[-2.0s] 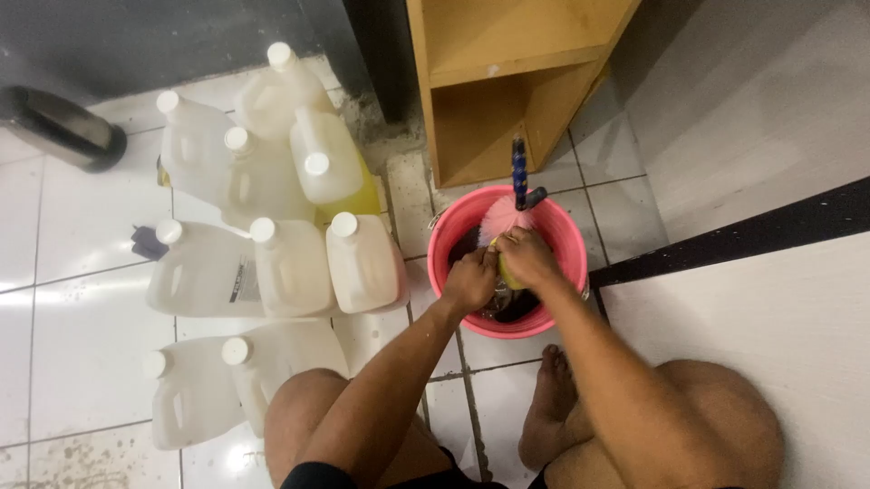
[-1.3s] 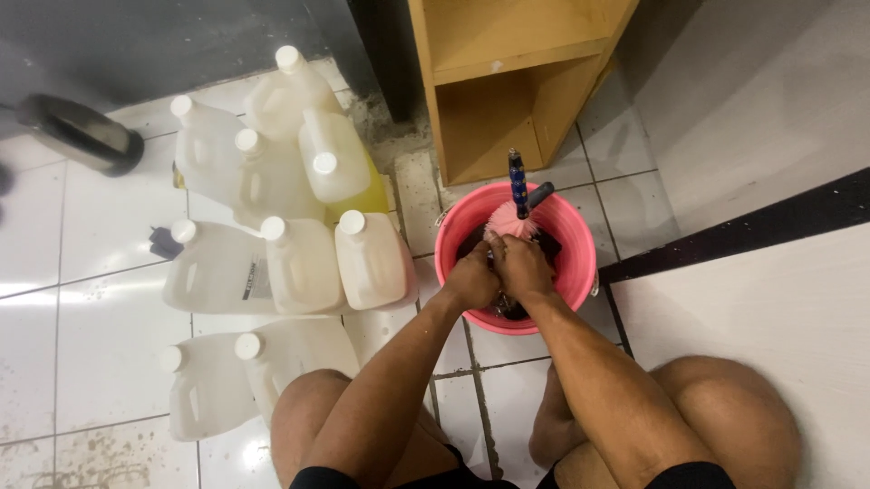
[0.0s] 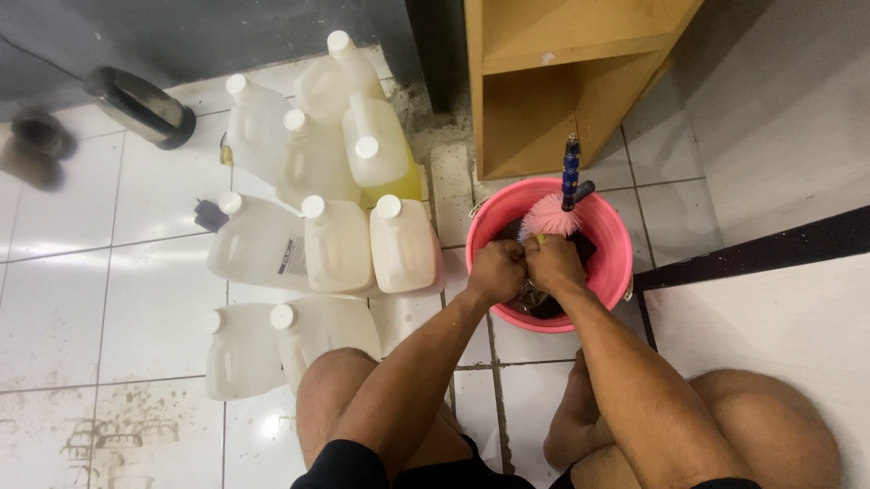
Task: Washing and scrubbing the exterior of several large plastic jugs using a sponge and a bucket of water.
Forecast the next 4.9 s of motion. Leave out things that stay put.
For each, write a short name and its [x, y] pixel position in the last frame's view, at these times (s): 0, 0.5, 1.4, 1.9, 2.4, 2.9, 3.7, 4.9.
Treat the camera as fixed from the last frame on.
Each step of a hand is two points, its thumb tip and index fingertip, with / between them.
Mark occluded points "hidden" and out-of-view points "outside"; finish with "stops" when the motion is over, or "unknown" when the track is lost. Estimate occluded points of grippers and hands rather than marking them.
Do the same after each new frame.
yellow sponge: [538, 243] [532, 257] [534, 244] [538, 242] [537, 255] [423, 238] [267, 232] [557, 211]
white plastic jug with black label: [258, 244] [258, 244] [258, 244] [258, 244] [258, 244] [258, 244] [217, 228] [498, 260]
left hand: [522, 264]/[528, 262] [516, 253]/[517, 248] [518, 273]/[523, 260] [521, 265]/[525, 257] [519, 259]/[517, 246] [331, 230]/[328, 214] [197, 231]/[156, 226] [431, 232]/[434, 274]
right hand: [532, 239]/[529, 255] [513, 236]/[525, 245] [525, 237]/[524, 260] [525, 234]/[527, 260] [519, 238]/[528, 235] [410, 240]/[424, 204] [274, 267]/[267, 215] [552, 229]/[563, 202]

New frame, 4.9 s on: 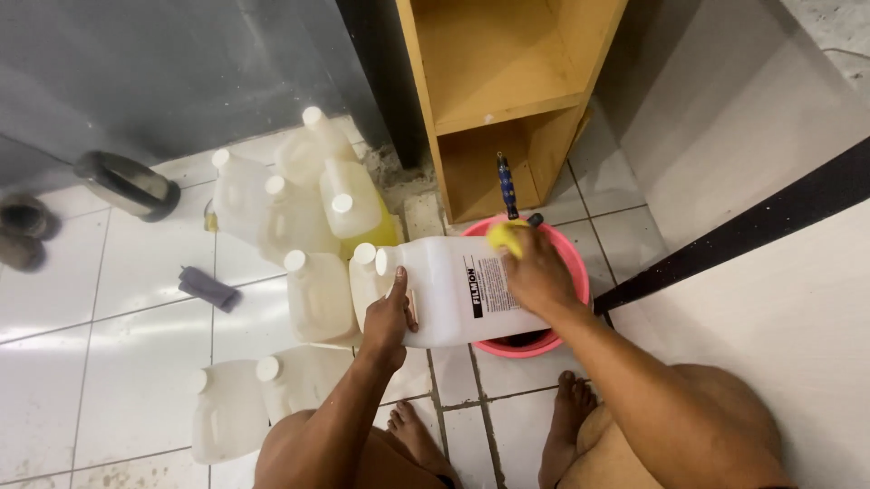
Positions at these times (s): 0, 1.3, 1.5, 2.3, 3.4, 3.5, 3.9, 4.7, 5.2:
yellow sponge: [508, 239] [495, 227] [461, 250] [501, 222] [421, 265] [481, 199] [500, 195] [555, 287] hidden
white plastic jug with black label: [465, 289] [486, 273] [506, 261] [483, 276] [485, 233] [453, 237] [440, 225] [437, 270] [432, 255]
left hand: [401, 269]/[408, 307] [479, 302]/[439, 280] [468, 300]/[446, 273] [475, 320]/[419, 302] [380, 255]/[401, 286] [356, 258]/[391, 288] [327, 254]/[389, 279] [364, 250]/[388, 299] [371, 239]/[390, 282]
right hand: [507, 255]/[513, 231] [489, 237]/[497, 216] [457, 271]/[454, 240] [498, 229]/[504, 208] [429, 292]/[419, 269] [486, 218]/[485, 193] [494, 206]/[509, 190] [511, 256]/[535, 263] [455, 315]/[463, 302]

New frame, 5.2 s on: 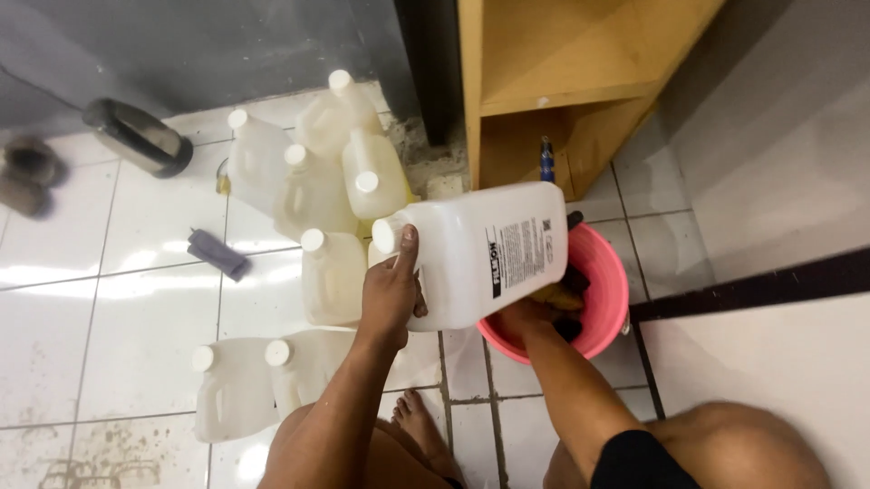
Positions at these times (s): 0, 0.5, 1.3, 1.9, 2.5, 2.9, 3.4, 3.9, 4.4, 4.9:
yellow sponge: hidden hidden [566, 283] [567, 261] [460, 257] [489, 267] [565, 243] [535, 257] [459, 311] [513, 254]
white plastic jug with black label: [473, 254] [480, 250] [478, 263] [482, 264] [519, 272] [571, 248] [522, 272] [489, 288] [514, 298] [516, 291]
left hand: [409, 232]/[424, 280] [418, 223]/[427, 273] [410, 235]/[422, 282] [414, 234]/[430, 282] [453, 263]/[447, 294] [509, 320]/[491, 307] [474, 316]/[474, 302] [433, 300]/[418, 240] [415, 242]/[441, 283] [447, 275]/[449, 308]
right hand: [483, 314]/[491, 300] [490, 311]/[497, 301] [556, 286]/[552, 294] [558, 249]/[578, 238] [444, 281]/[441, 247] [484, 296]/[470, 268] [560, 256]/[553, 233] [527, 266]/[528, 242] [460, 343]/[438, 311] [509, 280]/[500, 250]

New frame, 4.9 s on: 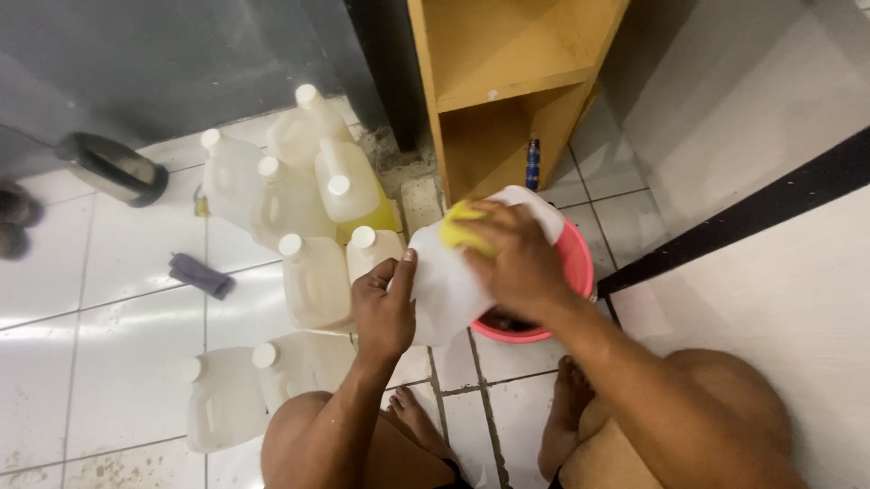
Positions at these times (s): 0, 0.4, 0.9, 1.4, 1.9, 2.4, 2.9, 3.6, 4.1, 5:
yellow sponge: [466, 230] [444, 238] [486, 208] [467, 224] [430, 247] [570, 217] [617, 180] [573, 156] [459, 203] [463, 195]
white plastic jug with black label: [476, 266] [476, 249] [471, 258] [473, 265] [461, 238] [445, 229] [484, 196] [477, 236] [480, 263] [470, 265]
left hand: [411, 257]/[417, 289] [389, 264]/[408, 300] [390, 263]/[404, 306] [389, 262]/[397, 304] [359, 233]/[386, 272] [320, 237]/[349, 272] [344, 238]/[393, 265] [364, 235]/[393, 278] [387, 251]/[432, 305] [450, 274]/[439, 278]
right hand: [466, 253]/[455, 227] [438, 266]/[426, 243] [487, 236]/[470, 206] [467, 252]/[450, 222] [418, 282]/[417, 251] [559, 159]/[543, 167] [613, 160]/[607, 137] [567, 171]/[578, 144] [473, 222]/[451, 200] [465, 211]/[452, 186]

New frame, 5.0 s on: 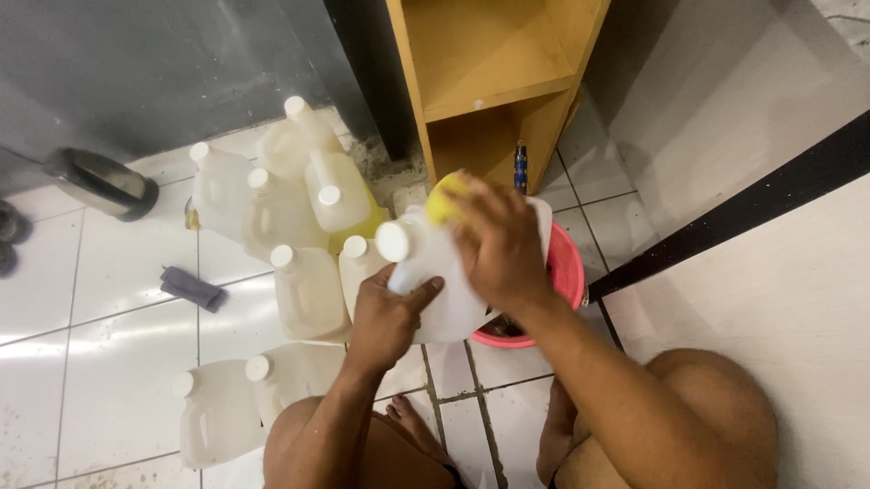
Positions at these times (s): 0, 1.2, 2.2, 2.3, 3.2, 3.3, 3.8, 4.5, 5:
yellow sponge: [450, 200] [458, 201] [522, 214] [518, 228] [468, 286] [486, 274] [497, 306] [481, 313] [481, 313]
white plastic jug with black label: [459, 269] [444, 260] [412, 239] [406, 241] [409, 195] [400, 191] [400, 240] [439, 234] [491, 253]
left hand: [440, 278]/[429, 283] [403, 308]/[406, 293] [363, 289]/[355, 286] [357, 289]/[348, 286] [361, 270]/[356, 279] [359, 268]/[353, 275] [361, 281]/[355, 281] [426, 251]/[428, 253] [456, 250]/[420, 250]
right hand: [452, 216]/[439, 191] [471, 214]/[448, 194] [526, 183]/[521, 184] [521, 193]/[514, 196] [458, 234]/[450, 260] [473, 223]/[458, 250] [480, 313]/[491, 280] [421, 342]/[430, 272] [533, 239]/[528, 198]

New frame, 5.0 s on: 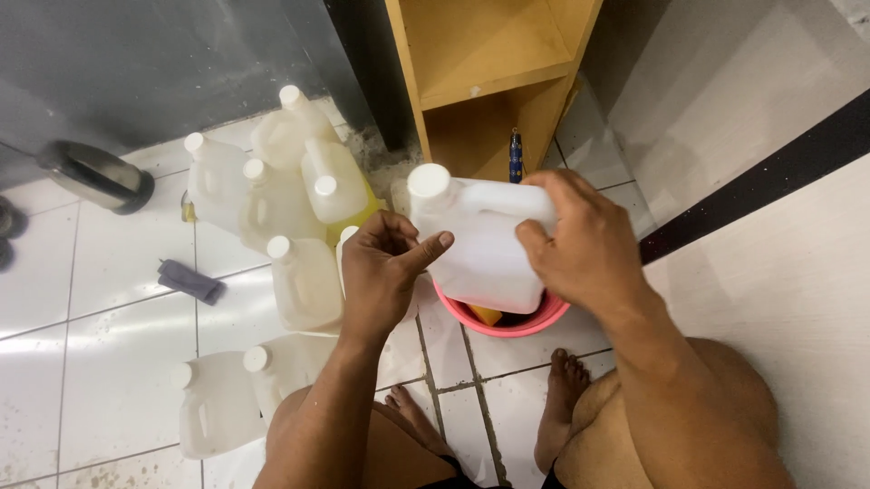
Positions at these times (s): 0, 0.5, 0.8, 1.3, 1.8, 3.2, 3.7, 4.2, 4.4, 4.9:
white plastic jug with black label: [487, 242] [604, 156] [644, 133] [606, 187] [592, 177] [600, 110] [596, 109] [586, 127] stops
left hand: [452, 238]/[416, 239] [569, 195]/[544, 127] [617, 165]/[596, 117] [532, 208]/[517, 182] [496, 221]/[482, 200] [488, 219]/[471, 200] [478, 224]/[463, 207] [461, 238]/[459, 221] [457, 250]/[457, 238] [347, 302]/[343, 283]
right hand: [528, 227]/[524, 186] [652, 153]/[643, 111] [634, 143]/[631, 99] [610, 137]/[611, 146] [566, 159]/[587, 144] [587, 127]/[589, 69] [581, 132]/[588, 86] [509, 212]/[515, 214] [468, 247]/[473, 247] [376, 298]/[377, 285]

